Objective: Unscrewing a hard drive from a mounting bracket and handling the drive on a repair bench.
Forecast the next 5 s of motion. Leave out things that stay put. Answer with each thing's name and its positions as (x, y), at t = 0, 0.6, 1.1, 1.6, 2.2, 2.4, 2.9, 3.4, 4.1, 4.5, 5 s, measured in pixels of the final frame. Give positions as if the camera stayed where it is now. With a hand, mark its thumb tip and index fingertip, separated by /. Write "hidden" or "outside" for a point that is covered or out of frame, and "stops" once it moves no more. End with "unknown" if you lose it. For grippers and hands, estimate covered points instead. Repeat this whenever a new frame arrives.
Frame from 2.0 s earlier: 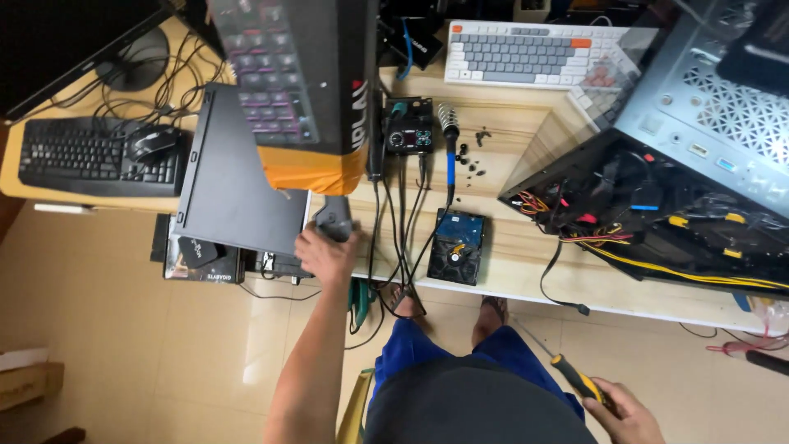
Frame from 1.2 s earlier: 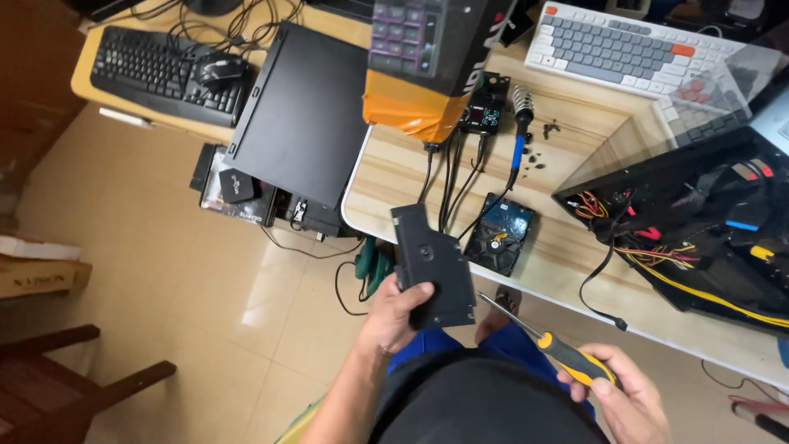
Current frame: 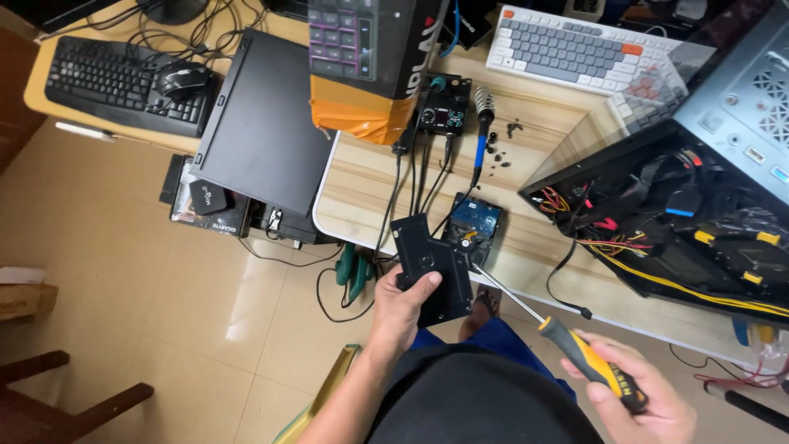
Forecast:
yellow and black screwdriver: (557, 333) (548, 312) (536, 339) (532, 340) (532, 340) (535, 343) (551, 335) (554, 335) (574, 332) (575, 324) (577, 321)
black metal mounting bracket: (433, 273) (451, 295) (433, 286) (439, 287) (435, 287) (443, 292) (464, 285) (473, 280) (492, 274) (495, 267) (497, 264)
left hand: (438, 276)/(436, 267) (461, 291)/(454, 279) (448, 276)/(448, 278) (455, 279)/(451, 280) (457, 286)/(457, 267) (462, 291)/(463, 270) (479, 290)/(481, 266) (487, 282)/(491, 266) (504, 279)/(503, 265) (509, 272)/(506, 259) (512, 269)/(509, 260)
right hand: (589, 384)/(591, 351) (555, 355)/(543, 307) (557, 381)/(548, 348) (555, 382)/(544, 348) (564, 372)/(548, 340) (566, 370)/(539, 344) (582, 366)/(563, 352) (570, 371)/(563, 339) (592, 365)/(585, 346) (586, 358)/(593, 328) (594, 356)/(597, 333)

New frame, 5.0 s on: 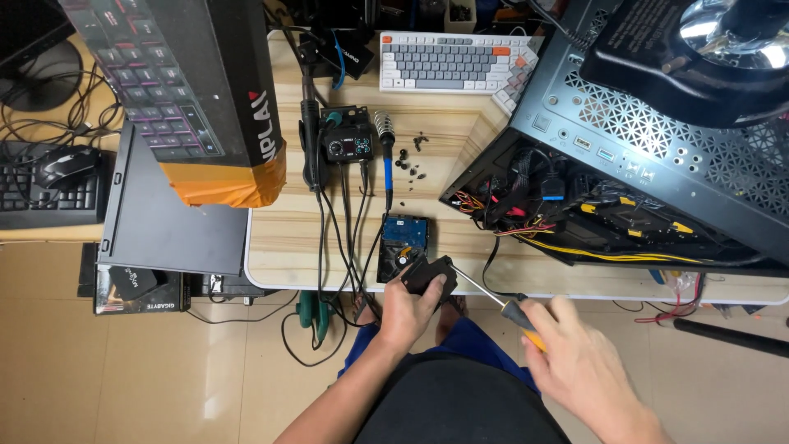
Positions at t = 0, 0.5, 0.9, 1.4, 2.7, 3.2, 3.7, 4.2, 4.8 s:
yellow and black screwdriver: (510, 311) (514, 312) (516, 310) (517, 309) (457, 280) (455, 279) (445, 286) (439, 281) (440, 277)
black metal mounting bracket: (429, 276) (430, 279) (431, 280) (433, 278) (423, 284) (418, 285) stops
left hand: (442, 278)/(439, 269) (444, 280)/(440, 275) (443, 281)/(439, 293) (445, 281)/(444, 284) (444, 293)/(441, 291) (438, 296)/(436, 291) (438, 294)/(438, 297) (438, 291)/(421, 315) (436, 289)/(421, 312)
right hand: (531, 340)/(529, 317) (528, 337)/(531, 309) (531, 337)/(532, 313) (529, 330)/(531, 299) (456, 283)/(461, 280) (451, 283)/(458, 285) (449, 288)/(452, 279) stops

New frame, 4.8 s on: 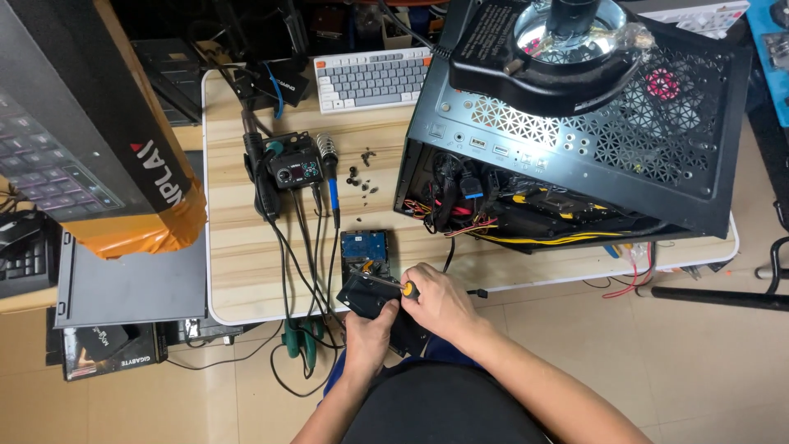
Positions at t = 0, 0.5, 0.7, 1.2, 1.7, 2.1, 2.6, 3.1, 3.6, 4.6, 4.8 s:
yellow and black screwdriver: (399, 287) (422, 273) (413, 270) (412, 248) (443, 284) (434, 341) (431, 349) (425, 349) (427, 349) (433, 337) (432, 334)
black metal mounting bracket: (375, 301) (362, 313) (340, 328) (325, 344) (331, 323) (334, 300) (329, 295) (322, 299) (322, 299) (350, 304) (350, 300)
left hand: (395, 300)/(382, 325) (361, 300)/(359, 313) (336, 315)/(334, 308) (320, 332)/(312, 318) (318, 322)/(315, 350) (318, 314)/(324, 318) (338, 306)/(350, 308) (335, 311)/(338, 327) (334, 312)/(337, 321) (355, 315)/(353, 289) (356, 310)/(353, 285)
right hand: (411, 295)/(408, 285) (417, 286)/(419, 284) (410, 280)/(414, 279) (410, 258)/(413, 253) (423, 291)/(428, 281) (449, 372)/(434, 324) (452, 374)/(430, 343) (449, 372)/(424, 342) (451, 372)/(426, 342) (458, 340)/(432, 355) (455, 340)/(430, 351)

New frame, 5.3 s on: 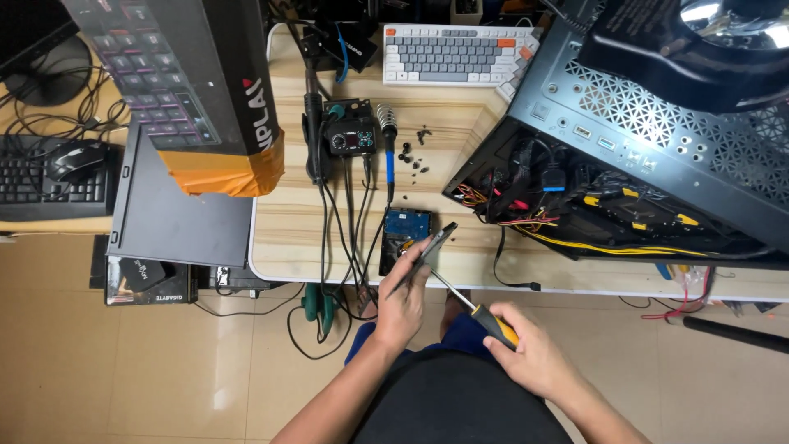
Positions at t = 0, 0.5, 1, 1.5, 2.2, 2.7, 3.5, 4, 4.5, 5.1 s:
yellow and black screwdriver: (480, 313) (487, 311) (490, 310) (491, 308) (496, 301) (497, 300) (465, 278) (454, 275) stops
black metal mounting bracket: (423, 259) (432, 249) (427, 243) (424, 243) (427, 241) (425, 236) (428, 240) (428, 248) stops
left hand: (425, 267)/(427, 241) (434, 257)/(436, 235) (431, 252)/(431, 232) (430, 253)/(415, 284) (432, 249)/(429, 275) (431, 245)/(414, 283) (432, 257)/(434, 249) stops
right hand: (489, 338)/(484, 318) (501, 325)/(495, 316) (498, 327)/(499, 315) (497, 330)/(498, 306) (501, 314)/(505, 303) (504, 317)/(509, 302) (466, 279)/(470, 267) (457, 278)/(465, 277) stops

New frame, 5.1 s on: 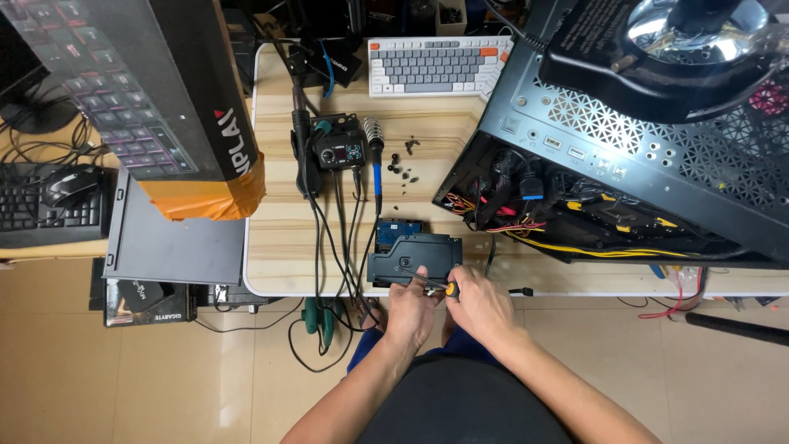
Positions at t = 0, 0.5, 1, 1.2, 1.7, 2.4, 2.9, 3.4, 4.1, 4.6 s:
yellow and black screwdriver: (444, 286) (446, 281) (442, 284) (443, 285) (444, 283) (442, 283) (442, 283) (471, 262) (453, 251) (468, 299)
black metal mounting bracket: (417, 259) (419, 260) (417, 261) (419, 262) (416, 262) (417, 261) (417, 260) (396, 283) (384, 312) (406, 307)
left hand: (426, 271)/(428, 263) (428, 271)/(435, 264) (425, 271)/(431, 266) (426, 272)/(432, 268) (423, 275)/(434, 272) (425, 269)/(435, 272) (426, 269)/(432, 266) (405, 285)/(396, 295) (389, 322)/(389, 317) (416, 311)/(406, 317)
right hand: (447, 290)/(453, 284) (449, 287)/(456, 286) (448, 291)/(455, 286) (451, 292)/(454, 287) (452, 292)/(456, 286) (451, 292)/(455, 284) (450, 288)/(453, 281) (460, 273)/(461, 271) (452, 258)/(454, 255) (450, 309)/(452, 303)

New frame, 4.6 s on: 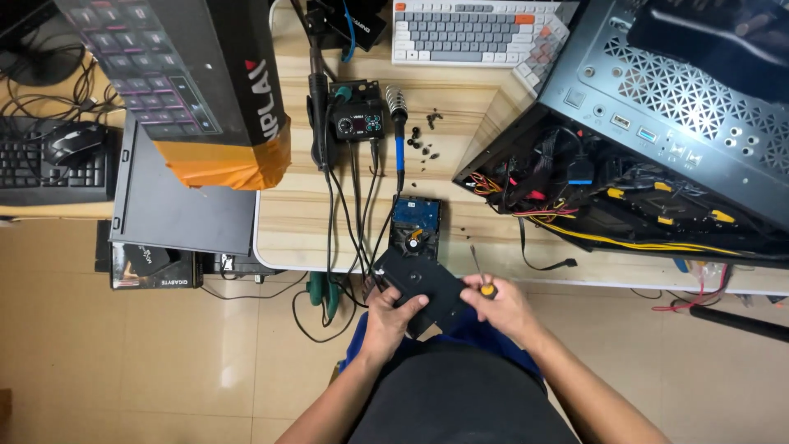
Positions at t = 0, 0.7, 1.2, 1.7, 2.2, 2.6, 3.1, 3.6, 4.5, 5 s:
yellow and black screwdriver: (485, 282) (535, 306) (500, 307) (522, 323) (493, 315) (466, 320) (460, 334) (460, 323) (548, 329) (538, 317)
black metal mounting bracket: (422, 287) (469, 278) (435, 279) (431, 281) (286, 261) (220, 199) (199, 196) stops
dark gray 2.5-inch SSD: (422, 323) (412, 308) (415, 336) (410, 347) (285, 305) (219, 235) (191, 218) (268, 301) (464, 271) (439, 303)
left hand: (432, 292)/(420, 297) (392, 298)/(396, 299) (420, 282)/(409, 304) (411, 289)/(398, 307) (264, 270)/(262, 263) (201, 205)/(207, 201) (175, 189)/(175, 188) (270, 300)/(274, 280) (460, 292)/(448, 284) (428, 292)/(461, 303)
right hand: (466, 291)/(467, 285) (503, 305)/(508, 297) (475, 302)/(478, 296) (495, 322)/(496, 298) (481, 330)/(482, 314) (464, 340)/(464, 315) (453, 351)/(457, 329) (452, 340)/(454, 320) (543, 344)/(540, 325) (541, 335)/(532, 315)

